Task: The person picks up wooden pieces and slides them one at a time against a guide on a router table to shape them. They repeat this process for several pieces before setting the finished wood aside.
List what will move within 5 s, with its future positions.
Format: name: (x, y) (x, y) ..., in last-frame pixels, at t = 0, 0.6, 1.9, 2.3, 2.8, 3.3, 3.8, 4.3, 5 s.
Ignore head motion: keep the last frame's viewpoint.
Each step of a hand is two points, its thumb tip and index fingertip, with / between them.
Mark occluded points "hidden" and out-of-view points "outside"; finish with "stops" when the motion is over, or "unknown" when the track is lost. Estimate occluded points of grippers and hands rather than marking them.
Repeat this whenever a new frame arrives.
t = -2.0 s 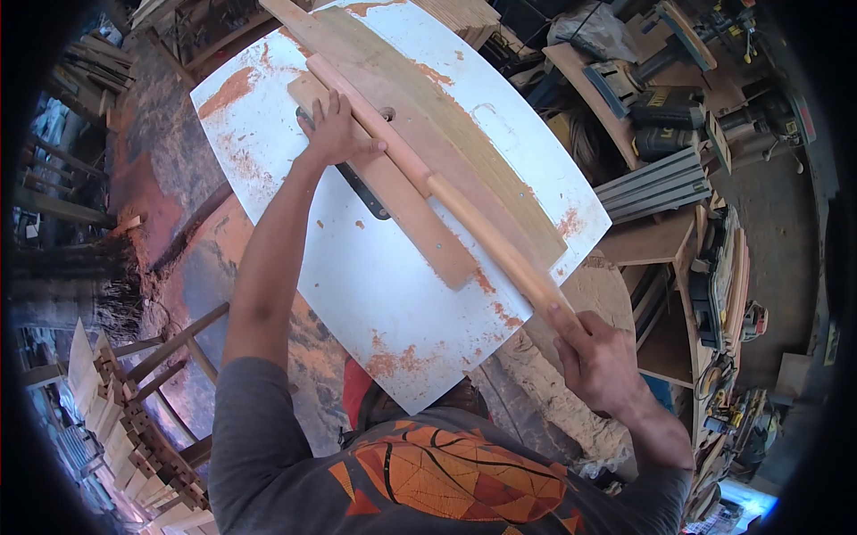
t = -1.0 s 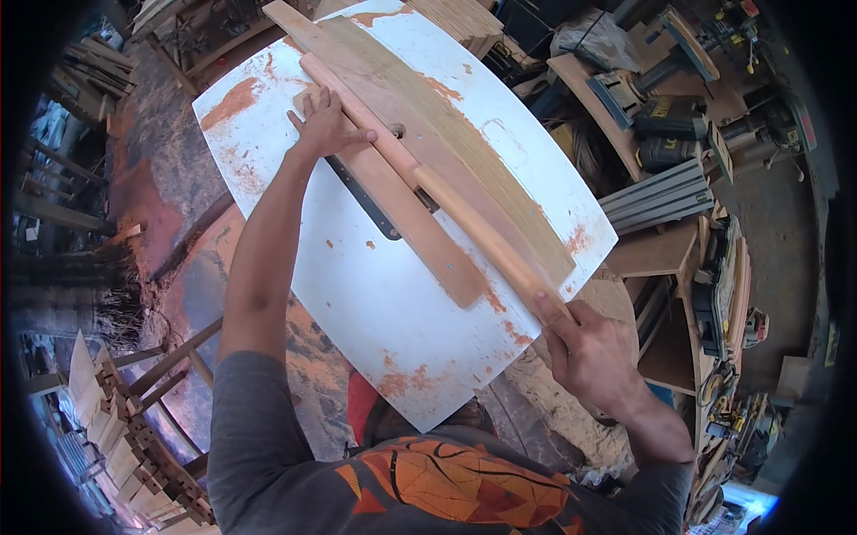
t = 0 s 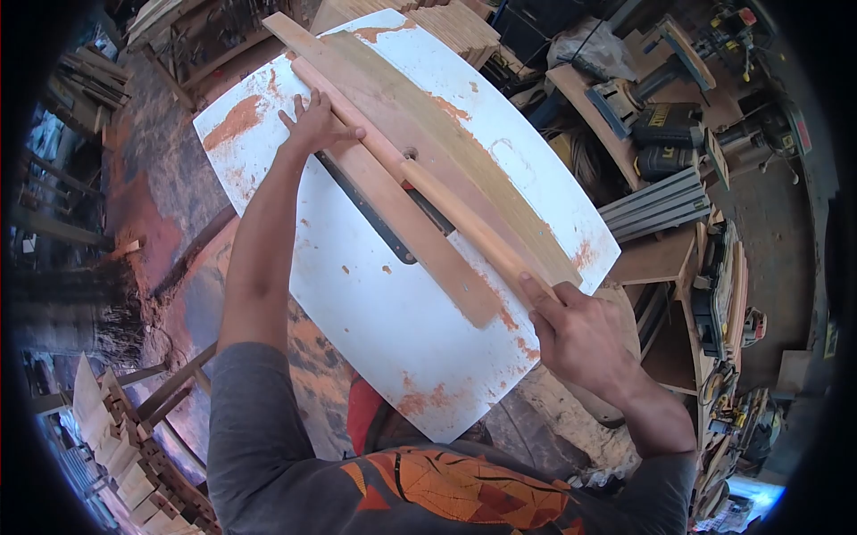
rounded wooden rod: (348, 114) (328, 96) (200, 50) (421, 420) (501, 320) (503, 290) (505, 291) (526, 314) (556, 334)
grooved wooden push stick: (482, 237) (456, 208) (574, 194) (611, 349) (624, 334) (605, 300) (611, 300) (650, 325) (681, 394)
right hand: (543, 323)/(530, 280) (526, 290)/(510, 248) (558, 353)/(597, 306) (548, 467)/(568, 428) (562, 408)/(582, 385) (567, 362)/(581, 344) (570, 359)/(582, 343) (602, 397)/(617, 373) (623, 441)/(642, 430)

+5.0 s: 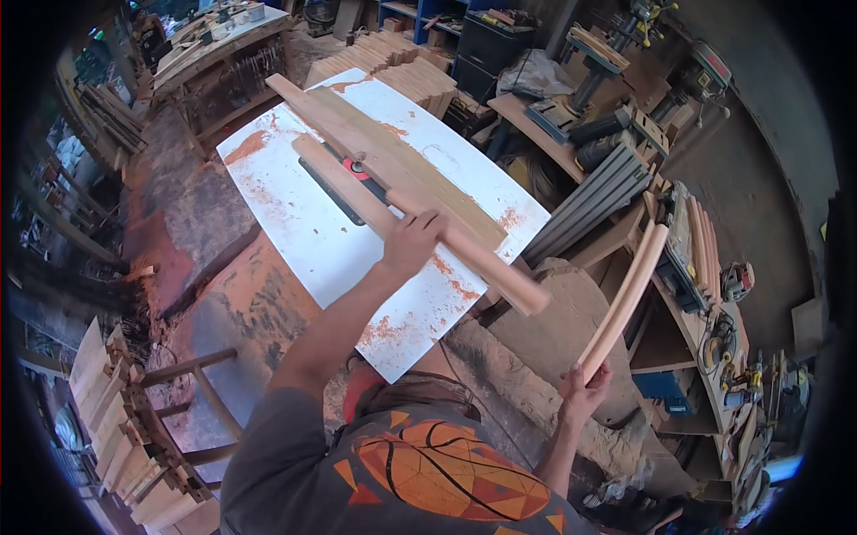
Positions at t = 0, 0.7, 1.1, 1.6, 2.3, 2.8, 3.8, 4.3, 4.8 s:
rounded wooden rod: (462, 246) (439, 246) (434, 239) (441, 250) (444, 245) (447, 241) (412, 213) (414, 208) (408, 202)
grooved wooden push stick: (625, 302) (523, 300) (520, 328) (547, 345) (542, 362) (552, 345) (526, 313) (521, 309) (512, 299)
left hand: (436, 241)/(441, 220) (459, 270)/(418, 230) (456, 262)/(411, 224) (451, 263)/(412, 224) unknown
right hand: (576, 365)/(598, 354) (527, 376)/(544, 354) (538, 396)/(550, 373) (546, 415)/(562, 394) (548, 428)/(562, 406) (594, 405)/(591, 379) (577, 373)/(569, 344) (572, 369)/(565, 341) (566, 359)/(557, 330)

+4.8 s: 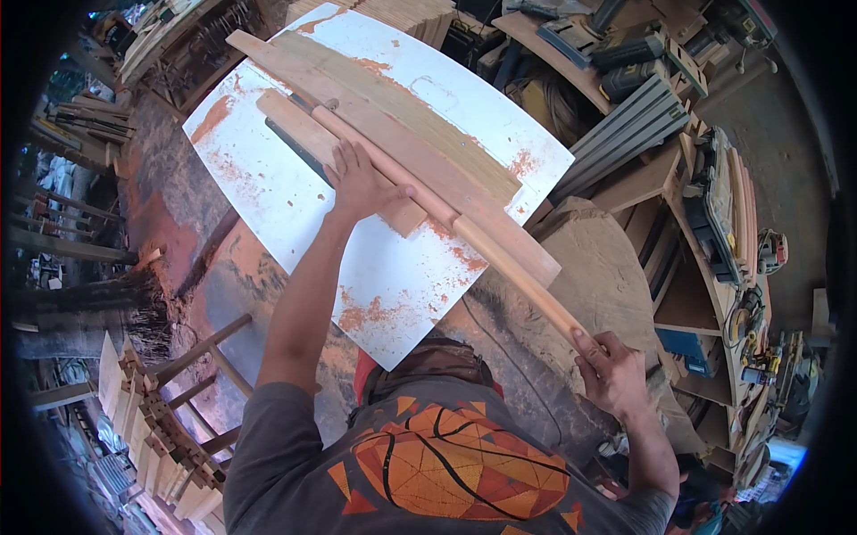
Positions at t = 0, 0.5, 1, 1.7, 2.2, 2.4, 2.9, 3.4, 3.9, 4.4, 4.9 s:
rounded wooden rod: (384, 163) (374, 152) (362, 143) (347, 133) (339, 125) (336, 122) (327, 116) (316, 112) (295, 105) (285, 98) (277, 93)
grooved wooden push stick: (525, 284) (513, 272) (500, 259) (484, 245) (473, 234) (468, 228) (455, 217) (441, 204) (414, 186) (402, 173) (387, 161)
right hand: (585, 362)/(578, 331) (573, 357)/(566, 322) (563, 348)/(554, 310) (549, 334)/(538, 294) (541, 320)/(527, 278) (536, 314)/(522, 273) (527, 300)/(508, 257) (508, 285)/(493, 245) (485, 264)/(467, 226) (468, 247)/(454, 209) (450, 229)/(435, 193)

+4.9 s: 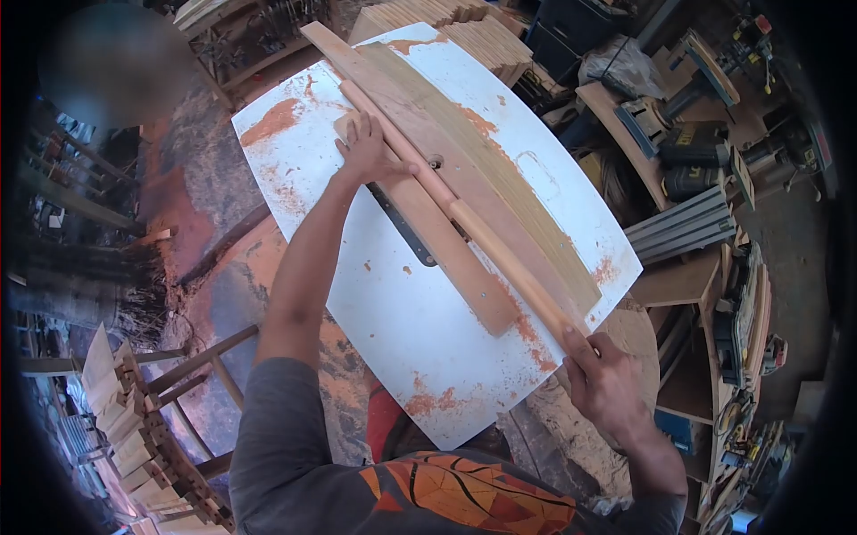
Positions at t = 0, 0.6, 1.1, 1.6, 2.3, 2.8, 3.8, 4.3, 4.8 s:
rounded wooden rod: (398, 142) (388, 132) (378, 118) (366, 105) (348, 88) (286, 60) (361, 487) (333, 469) (377, 445)
grooved wooden push stick: (521, 277) (507, 257) (493, 240) (476, 215) (535, 182) (552, 281) (595, 486) (496, 443) (521, 438)
right hand: (573, 366)/(570, 331) (565, 346)/(559, 313) (554, 324)/(547, 292) (537, 299)/(529, 261) (543, 323)/(571, 276) (521, 413)/(551, 386) outside (438, 525)/(454, 519) (442, 531)/(454, 519)

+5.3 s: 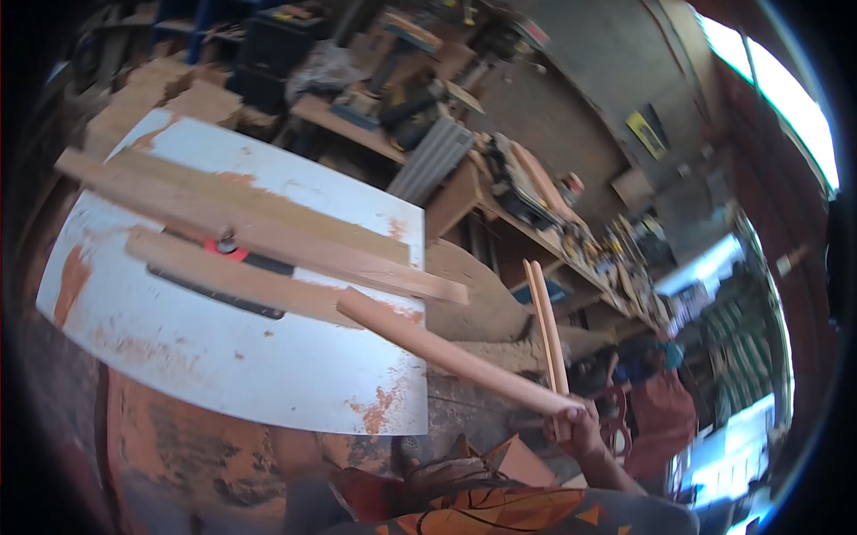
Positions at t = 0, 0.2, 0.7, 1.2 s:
rounded wooden rod: (458, 358) (482, 338) (569, 285) (565, 214)
grooved wooden push stick: (549, 334) (566, 340) (608, 338) (622, 245)
left hand: (268, 337)/(269, 332) (269, 332)/(270, 327) (257, 354)/(261, 342) (270, 481)/(271, 470)
right hand: (573, 413)/(553, 410) (581, 400)/(560, 397) (611, 367)/(593, 368) (578, 253)/(580, 257)

